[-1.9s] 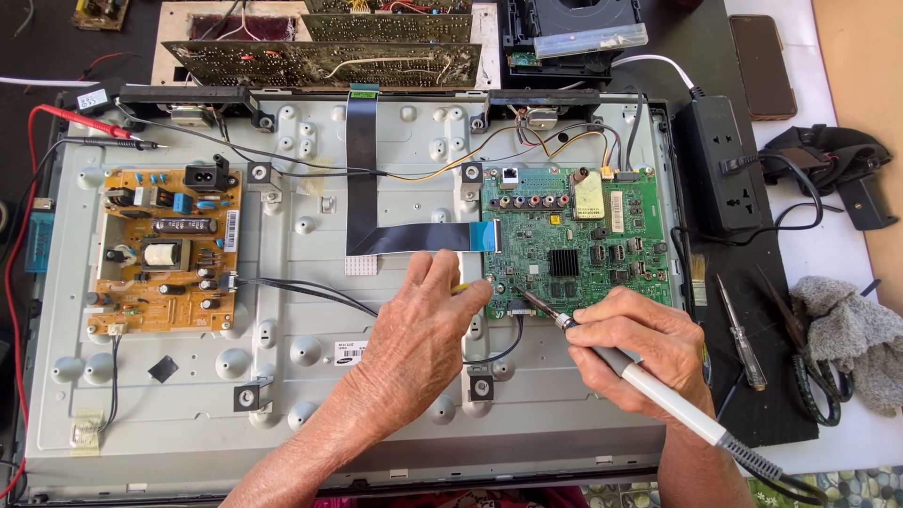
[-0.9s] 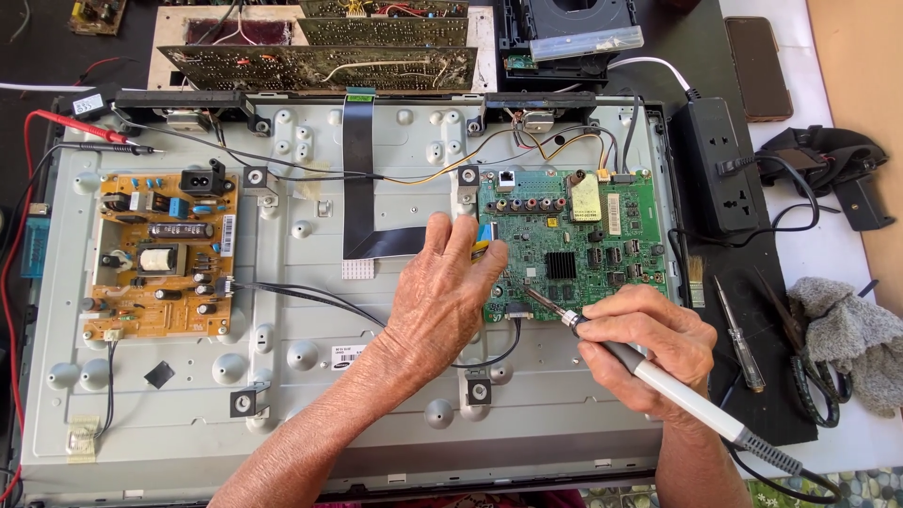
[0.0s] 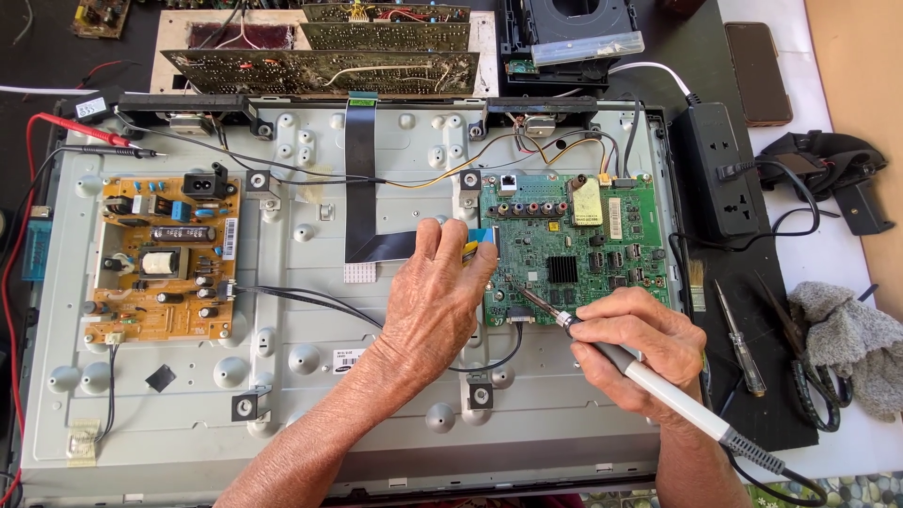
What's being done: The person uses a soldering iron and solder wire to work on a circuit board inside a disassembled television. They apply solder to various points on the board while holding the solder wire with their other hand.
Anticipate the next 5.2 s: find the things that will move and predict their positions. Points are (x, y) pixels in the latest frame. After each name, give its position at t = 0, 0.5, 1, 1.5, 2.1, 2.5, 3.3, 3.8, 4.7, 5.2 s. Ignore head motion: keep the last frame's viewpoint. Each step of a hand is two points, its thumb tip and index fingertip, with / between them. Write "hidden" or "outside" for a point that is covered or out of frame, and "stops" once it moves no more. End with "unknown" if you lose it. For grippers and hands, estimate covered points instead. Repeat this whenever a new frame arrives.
white and grey soldering iron: (646, 377) (640, 379) (639, 381) (634, 384) (632, 385) (639, 385) (633, 385) (635, 384) (629, 390) (628, 393)
yellow solder wire spool: (470, 250) (466, 254) (457, 264) (454, 274) (461, 308) (462, 297) hidden hidden (457, 301) (478, 305)
left hand: (435, 281)/(474, 261) (434, 282)/(469, 265) (428, 298)/(459, 280) (423, 317)/(457, 282) (428, 337)/(455, 329) (429, 318)/(459, 307) (429, 316)/(455, 316) (437, 324)/(461, 322) (434, 317)/(477, 299) (468, 309)/(498, 280)
right hand: (576, 341)/(577, 332) (571, 345)/(571, 335) (571, 348)/(570, 337) (567, 347)/(565, 339) (563, 348)/(563, 338) (571, 347)/(571, 337) (565, 350)/(566, 340) (570, 350)/(567, 338) (562, 351)/(563, 343) (564, 357)/(562, 347)

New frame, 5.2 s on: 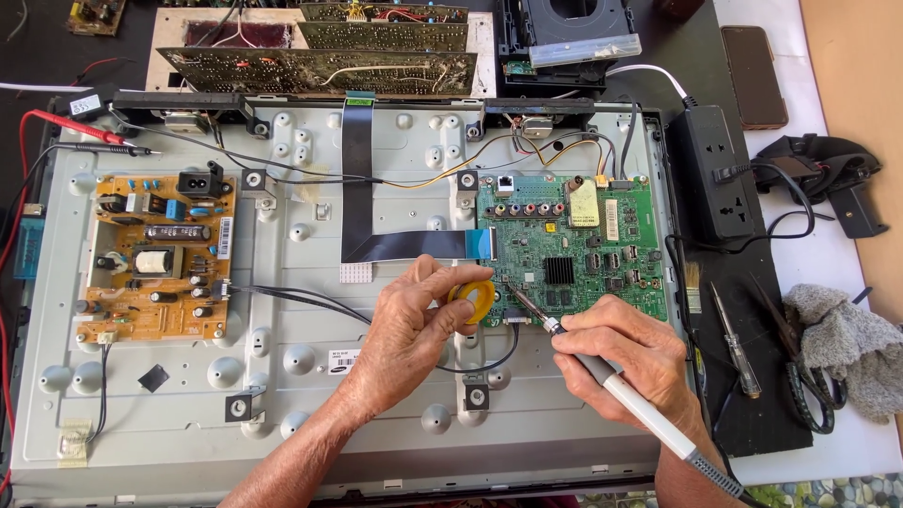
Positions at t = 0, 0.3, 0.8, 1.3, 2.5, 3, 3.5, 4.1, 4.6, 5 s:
yellow solder wire spool: (473, 301) (482, 293) (482, 287) (473, 292) (467, 306) (467, 309) stops
left hand: (463, 305)/(493, 275) (478, 299)/(488, 259) (490, 293)/(489, 257) (490, 305)/(490, 268) (477, 321)/(483, 287) (479, 325)/(485, 291) (479, 334)/(485, 300) (461, 338)/(487, 303) (457, 327)/(473, 285) (464, 329)/(483, 291)

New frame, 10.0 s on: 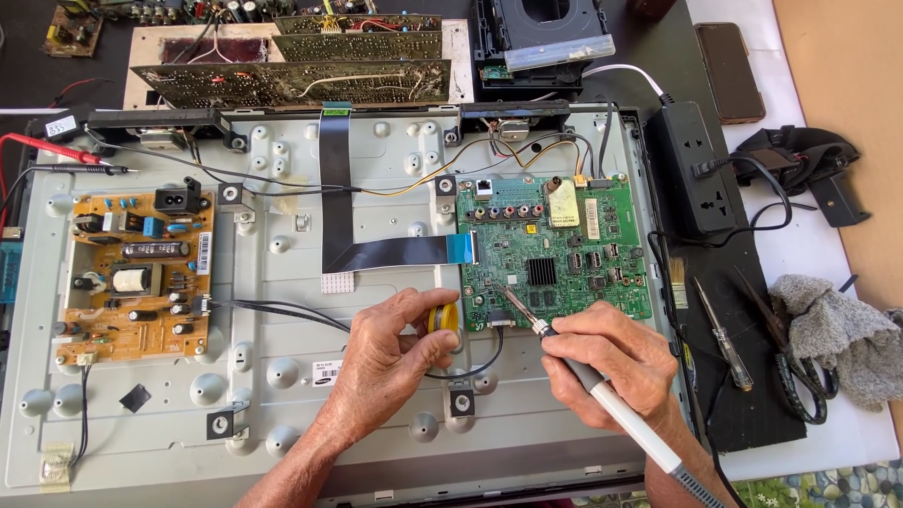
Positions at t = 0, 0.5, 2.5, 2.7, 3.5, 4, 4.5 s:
white and grey soldering iron: (607, 398) (651, 387) (875, 439) (821, 355) (634, 266) (618, 258) (617, 261)
yellow solder wire spool: (444, 320) (451, 358) (443, 306) (439, 296) (469, 256) (469, 249) (472, 249)
left hand: (451, 334)/(460, 299) (464, 378)/(473, 330) (454, 323)/(463, 280) (451, 313)/(458, 271) (476, 270)/(480, 236) (480, 261)/(482, 229) (483, 261)/(484, 230)
right hand: (548, 353)/(547, 343) (593, 341)/(589, 332) outside/(856, 338) (805, 373)/(711, 293) (558, 243)/(568, 228) (547, 234)/(551, 226) (547, 235)/(552, 230)

